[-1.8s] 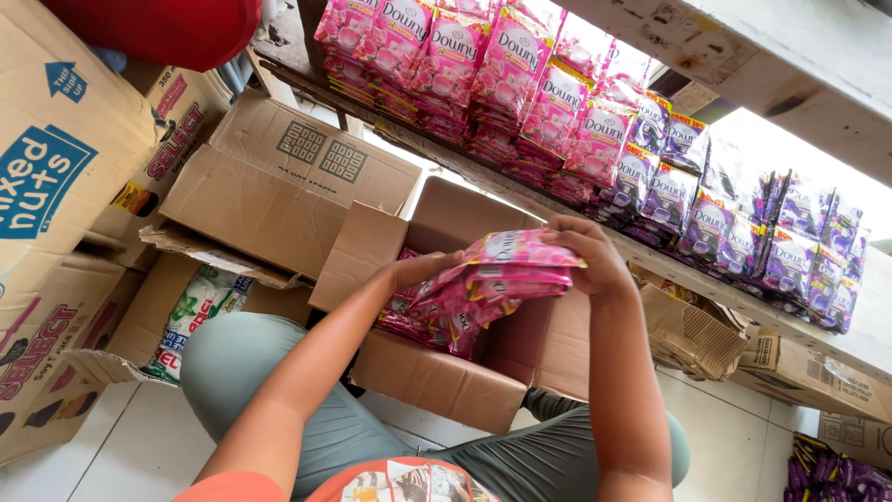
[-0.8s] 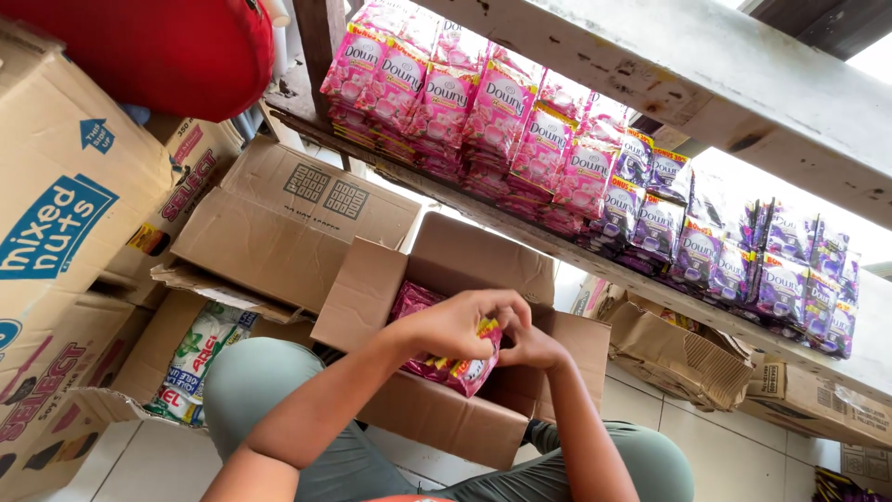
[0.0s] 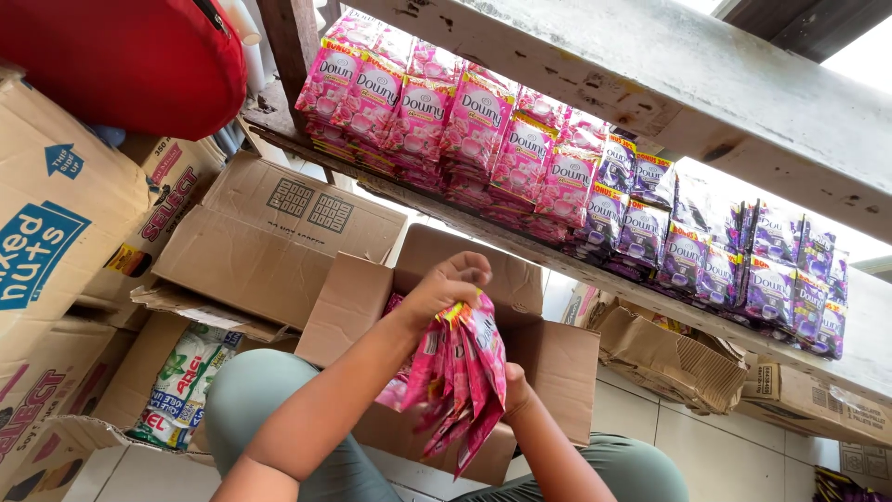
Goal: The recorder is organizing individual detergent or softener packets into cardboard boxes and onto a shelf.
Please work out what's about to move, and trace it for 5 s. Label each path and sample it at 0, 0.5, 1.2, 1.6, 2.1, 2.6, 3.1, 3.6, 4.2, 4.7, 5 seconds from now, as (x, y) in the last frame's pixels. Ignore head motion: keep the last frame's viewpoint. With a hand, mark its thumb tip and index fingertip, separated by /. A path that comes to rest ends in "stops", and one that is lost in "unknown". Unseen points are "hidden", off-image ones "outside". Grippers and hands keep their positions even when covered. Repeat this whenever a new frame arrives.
bundle of pink Downy sachets: (457, 374) (476, 350) (484, 306) (475, 303) (365, 163) (332, 73) (317, 75) (322, 74) (326, 70) (311, 87) (329, 66)
left hand: (475, 302)/(484, 270) (452, 254)/(460, 244) (473, 316)/(467, 275) (460, 316)/(461, 269) (364, 225)/(359, 173) (310, 94)/(303, 90) (313, 96)/(268, 77) (340, 125)/(276, 75) (340, 117)/(305, 72) (334, 109)/(299, 67) (335, 111)/(326, 73)
right hand: (506, 374)/(456, 353) (503, 338)/(471, 330) (500, 328)/(511, 291) (489, 327)/(487, 293) (407, 108)/(388, 109) (382, 15)/(369, 21) (369, 33)/(368, 32) (382, 39)/(376, 40) (383, 32)/(376, 42) (334, 28)/(341, 27) (435, 32)/(429, 23)

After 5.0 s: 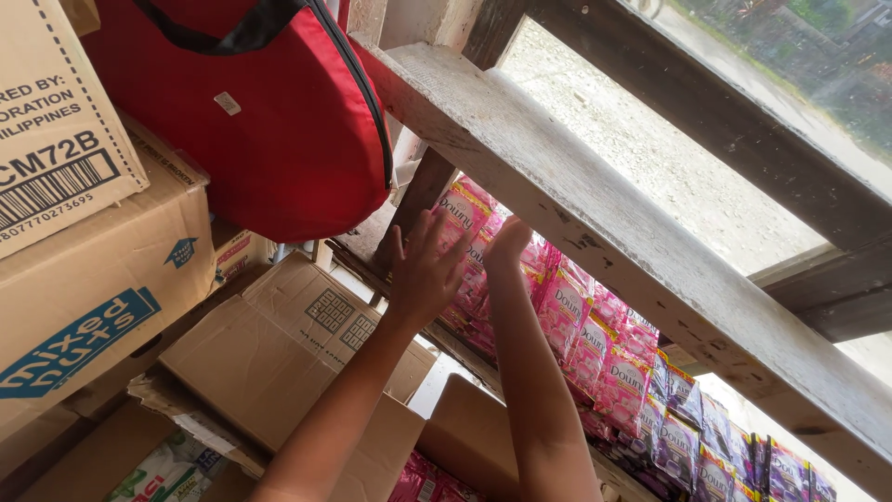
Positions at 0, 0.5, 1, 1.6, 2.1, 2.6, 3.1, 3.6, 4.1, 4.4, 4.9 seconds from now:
bundle of pink Downy sachets: (457, 216) (461, 215) (501, 232) stops
left hand: (462, 262)/(469, 232) (460, 267)/(469, 233) (502, 342)/(484, 339) (425, 471)/(434, 454) (424, 472)/(430, 453) (424, 466)/(432, 442) (421, 477)/(421, 463) (426, 472)/(429, 464) (439, 454)/(439, 435) (428, 466)/(432, 452) (419, 473)/(424, 460)
right hand: (536, 207)/(528, 196) (509, 196)/(497, 187) (503, 418)/(484, 405) (487, 480)/(494, 466) outside/(493, 470) outside outside/(485, 473) outside/(486, 490) outside/(474, 482) outside outside

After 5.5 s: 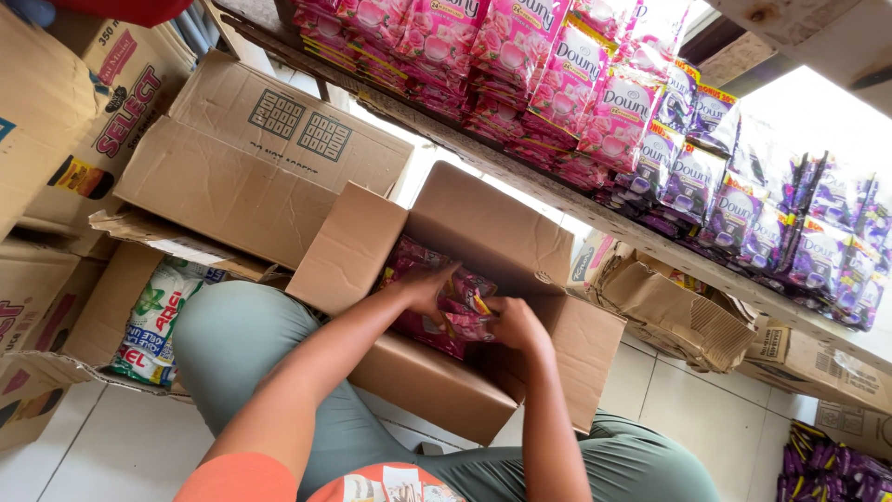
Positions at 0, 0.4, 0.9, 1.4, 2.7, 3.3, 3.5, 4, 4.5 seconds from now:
bundle of pink Downy sachets: (463, 307) (496, 325) (497, 301) (482, 267) (460, 266) (438, 261) (437, 273) (451, 259) (457, 260)
left hand: (441, 330)/(458, 260) (481, 350)/(499, 323) (510, 308)/(525, 266) (480, 252)/(503, 243) (455, 228)/(490, 229) (411, 203)/(451, 206) (414, 211)/(448, 205) (447, 230)/(468, 229) (463, 287)/(457, 236)
right hand: (487, 327)/(479, 306) (514, 298)/(514, 285) (513, 199)/(533, 173) (503, 270)/(515, 233) (530, 284)/(555, 259) (468, 379)/(466, 349) (499, 420)/(479, 355) (464, 283)/(507, 248) (475, 273)/(477, 244)

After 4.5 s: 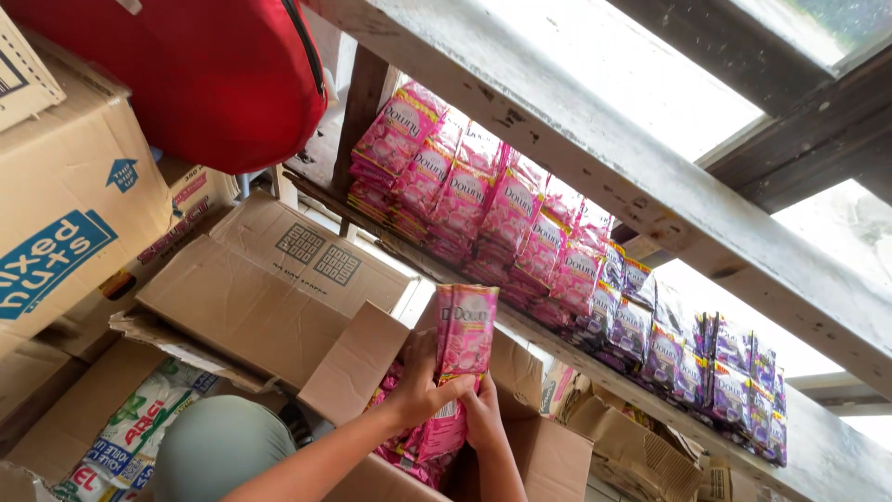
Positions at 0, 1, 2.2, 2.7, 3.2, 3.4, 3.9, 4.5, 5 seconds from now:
bundle of pink Downy sachets: (454, 365) (434, 191) (437, 176) stops
left hand: (468, 382)/(464, 341) (411, 224)/(401, 205) (425, 242)/(419, 199) (422, 238)/(417, 194) (422, 234)/(418, 190) (420, 234)/(420, 192) (417, 236)/(420, 193) (417, 246)/(428, 208) (417, 248)/(427, 206)
right hand: (464, 381)/(463, 358) (454, 161)/(450, 156) (443, 150)/(474, 137) (446, 153)/(462, 135) (484, 147)/(490, 146) (477, 149)/(491, 146) (476, 147)/(487, 150) (474, 144)/(489, 136) (476, 144)/(497, 155)

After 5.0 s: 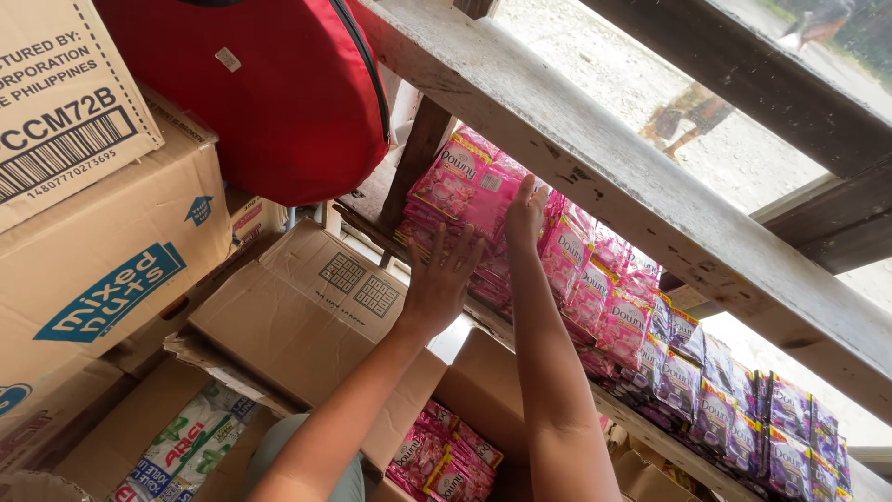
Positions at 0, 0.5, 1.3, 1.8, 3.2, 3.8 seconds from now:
left hand: (466, 281)/(481, 239) (475, 284)/(491, 242) (497, 299)/(503, 271) (452, 434)/(446, 422) (408, 464)/(417, 446) (411, 461)/(426, 443)
right hand: (530, 175)/(547, 185) (526, 163)/(528, 178) (551, 287)/(537, 274) (471, 442)/(468, 431) (456, 466)/(450, 443) (446, 483)/(449, 440)

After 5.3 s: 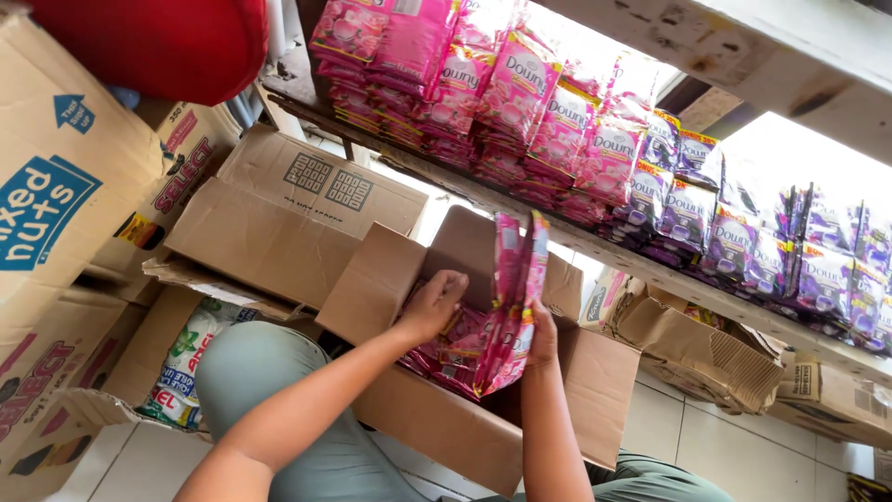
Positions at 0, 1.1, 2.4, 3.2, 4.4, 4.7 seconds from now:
bundle of pink Downy sachets: (511, 307) (606, 361) (458, 325) (419, 229) (429, 91) (424, 94)
left hand: (463, 282)/(464, 286) (442, 279)/(475, 288) (451, 290)/(469, 280) (413, 201)/(444, 175) (386, 149)/(385, 134) (387, 152)/(385, 133)
right hand: (535, 301)/(515, 287) (619, 374)/(589, 348) (484, 327)/(506, 288) (489, 181)/(462, 176) (504, 34)/(495, 39) (522, 48)/(526, 65)

